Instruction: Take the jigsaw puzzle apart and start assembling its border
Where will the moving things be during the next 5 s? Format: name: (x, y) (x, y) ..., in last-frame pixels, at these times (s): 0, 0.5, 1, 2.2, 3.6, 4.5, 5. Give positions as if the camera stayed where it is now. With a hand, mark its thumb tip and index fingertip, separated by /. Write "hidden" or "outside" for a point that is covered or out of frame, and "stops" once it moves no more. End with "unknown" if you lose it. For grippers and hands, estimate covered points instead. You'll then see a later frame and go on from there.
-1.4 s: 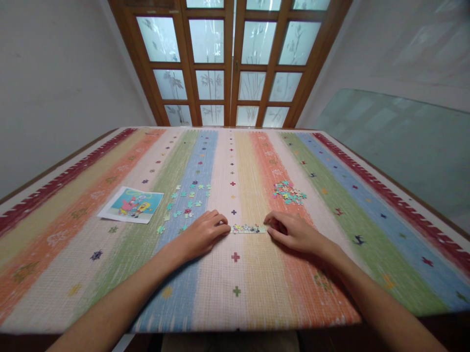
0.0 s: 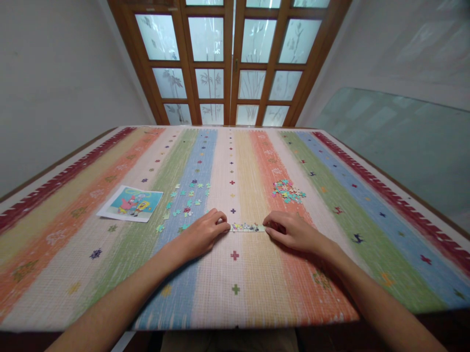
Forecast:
left hand: (221, 229)/(230, 235) (225, 228)/(231, 232) (231, 231)/(236, 225) (231, 231)/(234, 221) (218, 222)/(220, 220) (230, 239)/(237, 236) (230, 240)/(237, 236)

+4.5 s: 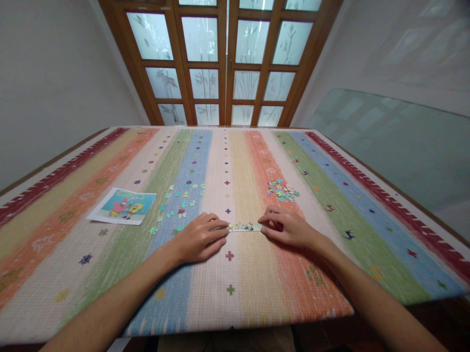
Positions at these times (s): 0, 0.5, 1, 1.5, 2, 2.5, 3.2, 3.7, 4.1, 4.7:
left hand: (225, 240)/(232, 236) (225, 241)/(232, 236) (225, 240)/(232, 236) (224, 241)/(232, 235) (222, 237)/(231, 229) (199, 211)/(206, 203) (164, 190)/(166, 180) (173, 189)/(174, 182) (172, 190)/(169, 175) (171, 190)/(168, 175)

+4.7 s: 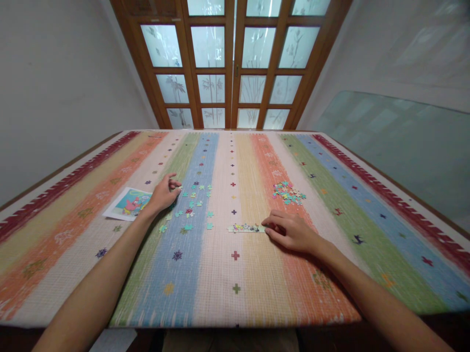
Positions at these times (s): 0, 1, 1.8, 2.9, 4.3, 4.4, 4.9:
pale green jigsaw piece: (180, 188) (180, 187) (183, 189) (227, 229) stops
left hand: (180, 190)/(177, 176) (181, 191)/(181, 182) (186, 191)/(184, 187) (225, 233)/(229, 235) (224, 229)/(228, 227) (224, 229)/(229, 227) (225, 236)/(229, 237)
right hand: (268, 229)/(263, 230) (266, 227)/(265, 231) (266, 227)/(264, 231) (266, 227)/(263, 231) (266, 226)/(263, 230) (267, 226)/(265, 231) (274, 231)/(274, 231)

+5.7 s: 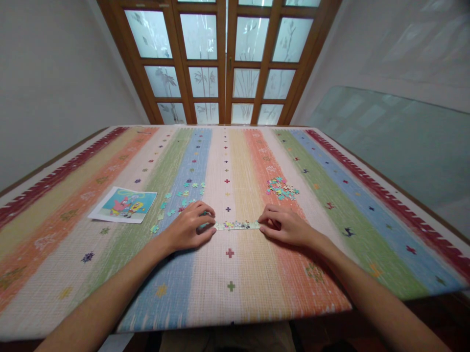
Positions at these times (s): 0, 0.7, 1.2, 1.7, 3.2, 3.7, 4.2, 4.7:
left hand: (215, 228)/(216, 228) (215, 228)/(214, 229) (215, 228)/(214, 229) (214, 228)/(214, 229) (177, 193)/(179, 197) (155, 203)/(157, 206) (161, 221)/(157, 220) (161, 221)/(156, 221)

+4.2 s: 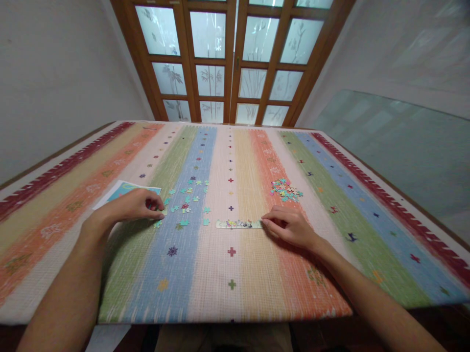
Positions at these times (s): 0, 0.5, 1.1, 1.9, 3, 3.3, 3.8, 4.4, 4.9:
pale green jigsaw piece: (164, 212) (164, 212) (166, 210) (189, 190) (246, 235) (255, 225) (264, 225) (260, 225) (260, 225)
left hand: (164, 217)/(160, 215) (164, 216)/(159, 216) (166, 216)/(157, 216) (191, 194)/(187, 190) (244, 239)/(243, 236) (230, 228)/(232, 223) (214, 224)/(213, 224) stops
right hand: (266, 222)/(263, 227) (266, 222)/(263, 227) (266, 222)/(263, 228) (266, 221)/(262, 227) (249, 243)/(244, 233) (258, 231)/(254, 225) (268, 229)/(266, 227) stops

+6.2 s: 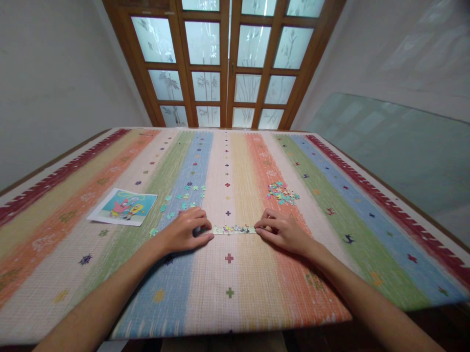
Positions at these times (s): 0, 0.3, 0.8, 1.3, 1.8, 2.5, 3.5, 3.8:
left hand: (212, 235)/(209, 234) (210, 237)/(207, 235) (211, 232)/(210, 234) (211, 234)/(210, 236) (210, 234)/(210, 231) (165, 197)/(166, 199) (157, 201)/(159, 203) (159, 210)/(163, 209)
right hand: (259, 229)/(255, 232) (266, 230)/(262, 231) stops

